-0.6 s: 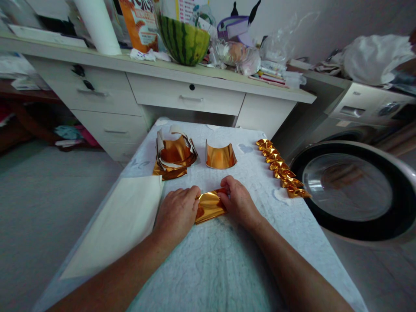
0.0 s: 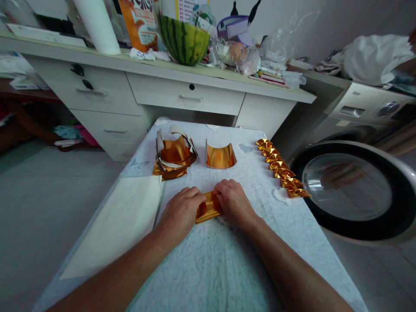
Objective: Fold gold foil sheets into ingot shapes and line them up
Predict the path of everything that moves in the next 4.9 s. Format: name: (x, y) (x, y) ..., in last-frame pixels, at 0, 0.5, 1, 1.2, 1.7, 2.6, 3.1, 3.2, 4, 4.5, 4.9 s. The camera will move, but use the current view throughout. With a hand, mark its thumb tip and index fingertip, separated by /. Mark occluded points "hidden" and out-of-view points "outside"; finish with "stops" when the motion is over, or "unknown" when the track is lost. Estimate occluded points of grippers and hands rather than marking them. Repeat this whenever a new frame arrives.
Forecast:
left hand: (199, 204)/(204, 208) (205, 214)/(206, 207) (202, 220)/(206, 205) (199, 222)/(206, 205) (198, 222)/(208, 205) (198, 222)/(207, 206) (203, 228)/(204, 217) (205, 227)/(204, 217) (207, 216)/(208, 221) (204, 213)/(204, 218) (200, 210)/(202, 217)
right hand: (219, 193)/(216, 196) (215, 198)/(215, 197) (201, 215)/(214, 200) (200, 218)/(214, 200) (212, 217)/(217, 186) (231, 209)/(226, 178) (227, 215)/(223, 211) (223, 221)/(218, 214) (221, 216)/(219, 213) (222, 208)/(222, 212) (224, 205)/(226, 209)

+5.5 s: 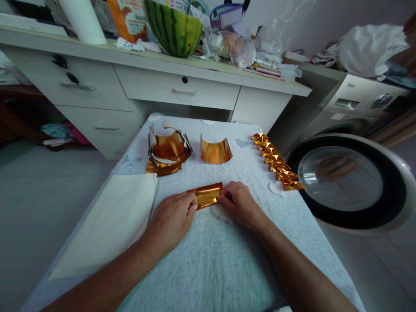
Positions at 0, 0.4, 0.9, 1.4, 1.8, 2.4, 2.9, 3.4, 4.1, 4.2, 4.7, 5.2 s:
left hand: (194, 204)/(195, 212) (193, 206)/(193, 210) (193, 206)/(193, 209) (193, 203)/(193, 207) (193, 204)/(194, 205) (193, 204)/(197, 208) (192, 216)/(204, 210) (187, 240)/(202, 220) (190, 228)/(200, 226) (191, 226)/(199, 226) (191, 219)/(202, 217) (194, 215)/(204, 213)
right hand: (219, 197)/(222, 201) (219, 197)/(224, 201) (219, 197)/(224, 200) (219, 196)/(224, 200) (219, 197)/(223, 200) (219, 197)/(223, 196) (221, 197)/(214, 202) (205, 203)/(214, 199) (207, 203)/(211, 189) (208, 203)/(212, 186) (224, 197)/(224, 174) (224, 201)/(220, 194)

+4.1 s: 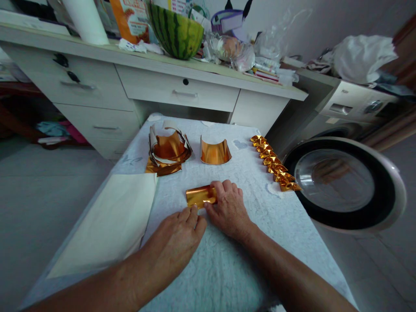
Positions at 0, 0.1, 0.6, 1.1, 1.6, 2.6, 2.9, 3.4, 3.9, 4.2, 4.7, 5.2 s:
gold foil sheet with white backing: (203, 196) (204, 196) (204, 195) (205, 195) (205, 196) (209, 195) (207, 198) (208, 195) (205, 193) (196, 187) (206, 182) (206, 197)
left hand: (189, 227)/(199, 226) (190, 225)/(198, 226) (190, 219)/(201, 216) (193, 215)/(203, 213) (196, 212)/(197, 211) (193, 203)/(195, 180) (195, 194)/(191, 175) (189, 188)/(185, 174) (206, 209)/(211, 195) (208, 205)/(200, 202) (194, 190)/(196, 187) (192, 190)/(189, 191)
right hand: (206, 203)/(210, 189) (207, 203)/(211, 186) (223, 197)/(223, 175) (223, 201)/(219, 195) (217, 203)/(213, 197) (221, 195)/(222, 196) (223, 193)/(224, 194) (225, 191)/(226, 194) (218, 197)/(218, 194) (215, 207)/(204, 198) (223, 187)/(228, 182) (219, 190)/(225, 186)

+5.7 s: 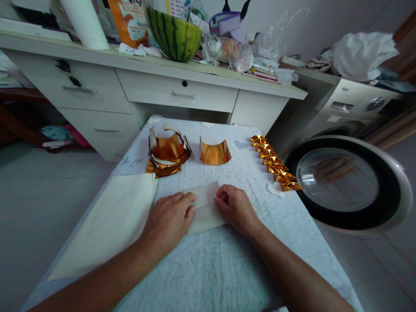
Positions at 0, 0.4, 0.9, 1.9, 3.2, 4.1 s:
left hand: (191, 207)/(195, 204) (204, 219)/(211, 211) (210, 233)/(212, 210) (202, 207)/(203, 210) (199, 207)/(199, 210) (199, 207)/(200, 210)
right hand: (218, 200)/(217, 201) (226, 199)/(217, 200) (229, 216)/(219, 208) (221, 200)/(222, 204) (221, 200)/(221, 199) (214, 200)/(217, 199)

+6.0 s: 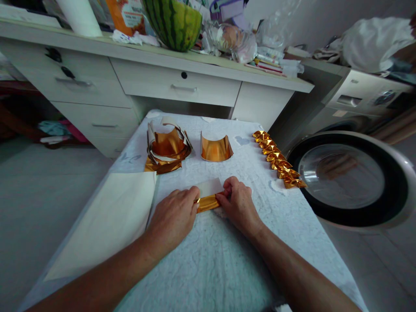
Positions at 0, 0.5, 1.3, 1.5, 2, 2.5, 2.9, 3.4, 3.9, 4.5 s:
left hand: (195, 204)/(197, 203) (195, 204)/(198, 209) (189, 210)/(197, 206) (191, 209)/(198, 211) (196, 211)/(201, 213) (190, 218)/(204, 210) (192, 227)/(205, 212) (189, 230)/(203, 213) (175, 238)/(189, 219) (201, 215)/(204, 210)
right hand: (220, 195)/(223, 191) (218, 196)/(211, 200) (198, 204)/(212, 199) (196, 206)/(212, 199) (207, 205)/(213, 194) (220, 201)/(223, 184) (227, 200)/(228, 184) (211, 208)/(212, 207) (217, 212)/(212, 207) (216, 209)/(212, 207)

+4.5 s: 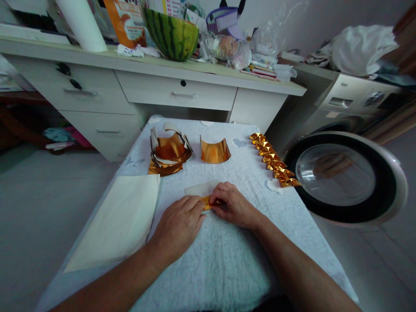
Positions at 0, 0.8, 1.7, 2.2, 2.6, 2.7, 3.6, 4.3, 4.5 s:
left hand: (202, 214)/(204, 209) (197, 207)/(203, 207) (190, 202)/(195, 202) (200, 207)/(204, 207) (199, 209)/(203, 211) (200, 210)/(204, 210) (208, 209)/(207, 212) (206, 206)/(205, 211) (204, 206)/(205, 212)

